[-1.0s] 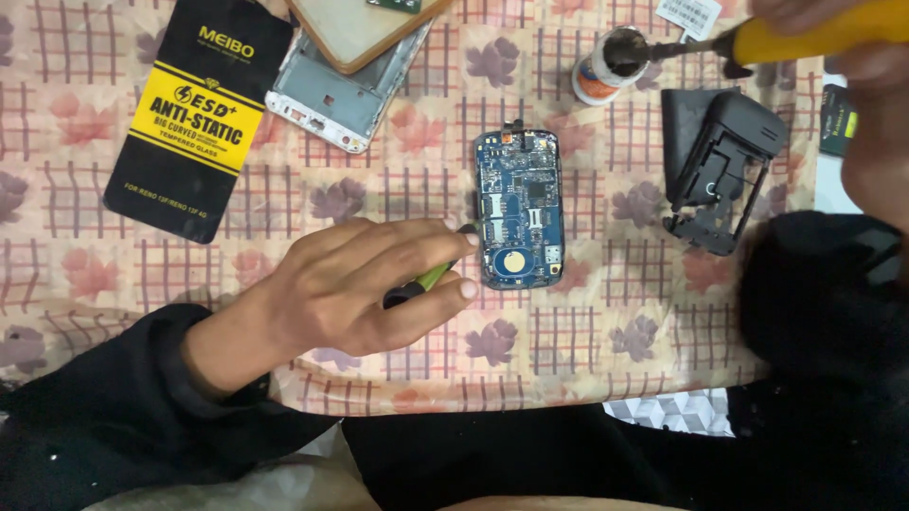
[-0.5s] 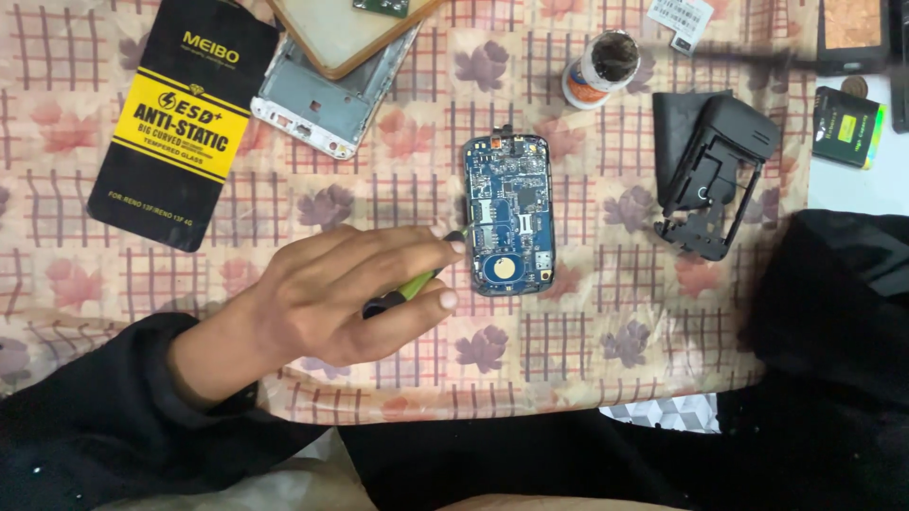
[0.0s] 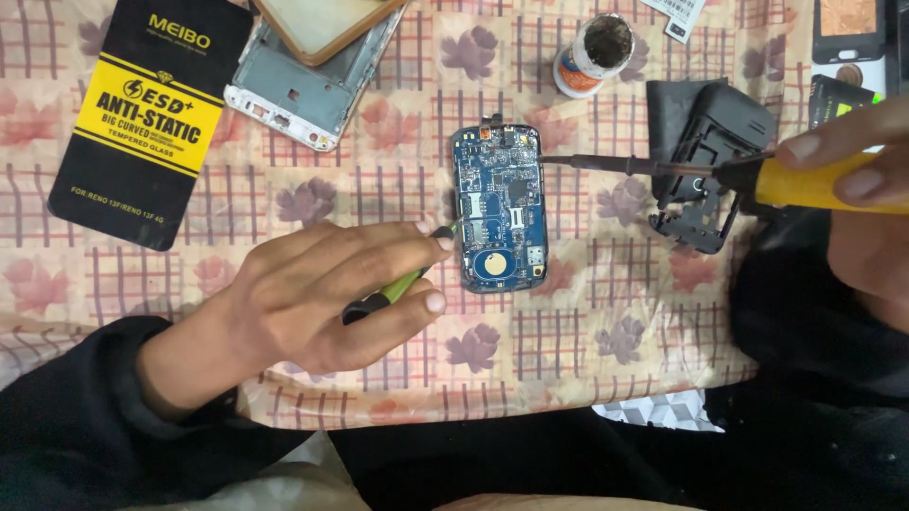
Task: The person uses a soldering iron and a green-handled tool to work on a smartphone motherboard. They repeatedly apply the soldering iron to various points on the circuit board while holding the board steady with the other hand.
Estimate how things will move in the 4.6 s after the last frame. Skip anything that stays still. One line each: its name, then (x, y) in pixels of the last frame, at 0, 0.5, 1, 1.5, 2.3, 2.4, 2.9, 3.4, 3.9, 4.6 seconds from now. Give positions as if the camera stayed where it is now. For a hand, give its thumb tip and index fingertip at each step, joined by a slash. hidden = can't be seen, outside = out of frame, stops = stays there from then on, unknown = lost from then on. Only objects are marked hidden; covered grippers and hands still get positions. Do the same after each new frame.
yellow-handled soldering iron: (760, 179) (735, 174) (719, 183) (718, 195) (712, 193) (710, 194) (707, 206) (702, 218) stops
right hand: (822, 209)/(821, 173) (789, 246)/(808, 217) (786, 187)/(785, 205) (798, 218)/(792, 207) (810, 239)/(786, 205) (806, 239)/(789, 207) (773, 222)/(781, 223) (771, 252)/(794, 269) (746, 254)/(822, 271) (754, 248)/(818, 265)

